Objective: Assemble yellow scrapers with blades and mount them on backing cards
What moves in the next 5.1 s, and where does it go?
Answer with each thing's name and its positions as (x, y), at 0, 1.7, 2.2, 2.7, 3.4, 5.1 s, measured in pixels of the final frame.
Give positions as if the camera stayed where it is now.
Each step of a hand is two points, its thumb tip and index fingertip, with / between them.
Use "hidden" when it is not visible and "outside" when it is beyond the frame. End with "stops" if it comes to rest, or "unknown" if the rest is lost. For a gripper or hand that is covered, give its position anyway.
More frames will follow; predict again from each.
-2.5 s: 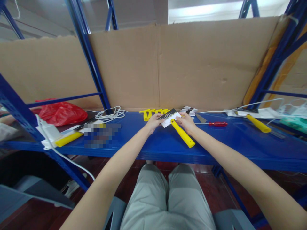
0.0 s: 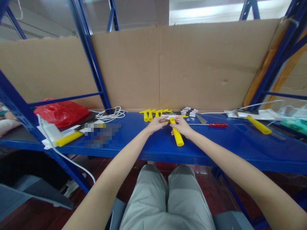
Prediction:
yellow scraper on backing card: (175, 129) (239, 117) (243, 124) (233, 112) (246, 121) (246, 121)
left hand: (168, 124)/(170, 116) (171, 131)/(175, 129) (171, 133)/(176, 131) (172, 132)/(176, 131) (156, 122)/(158, 118) unknown
right hand: (170, 125)/(175, 119) (236, 117)/(239, 113) (238, 119)/(239, 118) (237, 117)/(235, 117) (229, 111)/(229, 110) (211, 114)/(208, 112)

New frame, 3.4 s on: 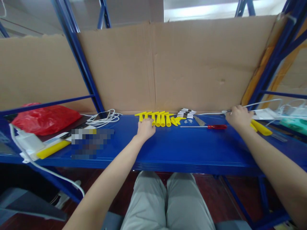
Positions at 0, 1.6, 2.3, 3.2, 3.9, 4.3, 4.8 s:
yellow scraper handle: (141, 118) hidden (157, 113) (160, 124) (164, 131) (164, 133) (164, 133)
right hand: (228, 112)/(228, 111) (209, 116)/(206, 114) (208, 116)/(205, 115) (206, 117)/(203, 115) (205, 121)/(201, 120) (206, 122)/(203, 122) (197, 120)/(204, 121)

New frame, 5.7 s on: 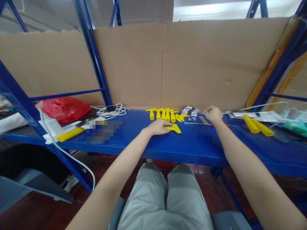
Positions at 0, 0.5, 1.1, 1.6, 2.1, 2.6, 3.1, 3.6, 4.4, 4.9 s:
metal scraper blade: (204, 112) (176, 121) (182, 128) (179, 123) (177, 124) stops
right hand: (205, 112)/(205, 112) (178, 123)/(182, 122) (179, 129)/(185, 128) (181, 128)/(184, 128) (181, 132)/(182, 131) (178, 132)/(183, 131) (178, 127)/(183, 128) (177, 128)/(182, 129) (177, 126)/(180, 129) (178, 129)/(181, 130)

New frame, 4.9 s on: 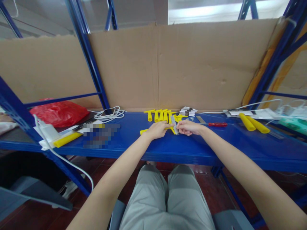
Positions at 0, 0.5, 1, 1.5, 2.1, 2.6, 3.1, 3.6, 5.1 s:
yellow scraper handle: (163, 129) (164, 129) (165, 130) (164, 128) (164, 127) (161, 130) (159, 131) stops
left hand: (166, 128)/(174, 124) (167, 130)/(177, 127) (169, 130)/(178, 127) (167, 128)/(174, 124) (166, 128)/(172, 124) (165, 131)/(171, 127) (166, 131)/(170, 130) stops
right hand: (176, 129)/(179, 130) (176, 121)/(178, 123) (176, 121)/(179, 123) (175, 128)/(177, 128) (175, 123)/(177, 126) (183, 118)/(185, 123) (187, 115)/(186, 119) (183, 118)/(179, 117) (183, 109)/(181, 109)

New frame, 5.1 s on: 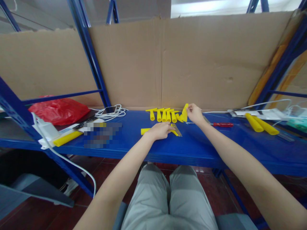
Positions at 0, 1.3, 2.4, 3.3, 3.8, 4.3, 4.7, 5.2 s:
metal scraper blade: (177, 130) (178, 131) (179, 132) (184, 128) (182, 129) (180, 129) stops
yellow clamp plate: (185, 112) (180, 126) (176, 128) (181, 126) (179, 128) (177, 128) (176, 131) (176, 130)
left hand: (170, 131)/(175, 130) (170, 131)/(175, 126) (169, 131)/(174, 128) (173, 127)/(177, 125) (173, 128)/(179, 123) (172, 130)/(176, 127) (170, 132)/(173, 130) (171, 131)/(173, 130)
right hand: (187, 108)/(185, 108) (179, 122)/(176, 121) (174, 124)/(172, 123) (175, 118)/(179, 120) (174, 120)/(177, 122) (204, 117)/(201, 115) (199, 119)/(194, 119) (194, 119)/(190, 121)

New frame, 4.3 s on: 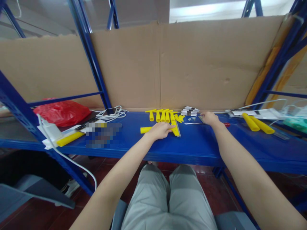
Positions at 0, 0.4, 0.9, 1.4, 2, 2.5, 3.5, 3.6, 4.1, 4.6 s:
red-handled screwdriver: (225, 124) (225, 124) (225, 124) (225, 124) (214, 122) stops
small screw: hidden hidden hidden (189, 120) (184, 117) (176, 125) (176, 125) (176, 125) (177, 125) hidden
right hand: (202, 117)/(199, 115) (197, 119)/(192, 120) (193, 120)/(189, 121) (189, 122)/(189, 122) (185, 119)/(184, 121) (178, 124)/(177, 125) (178, 124)/(177, 126) (178, 125)/(177, 126) (178, 126)/(178, 122) (179, 124)/(178, 119)

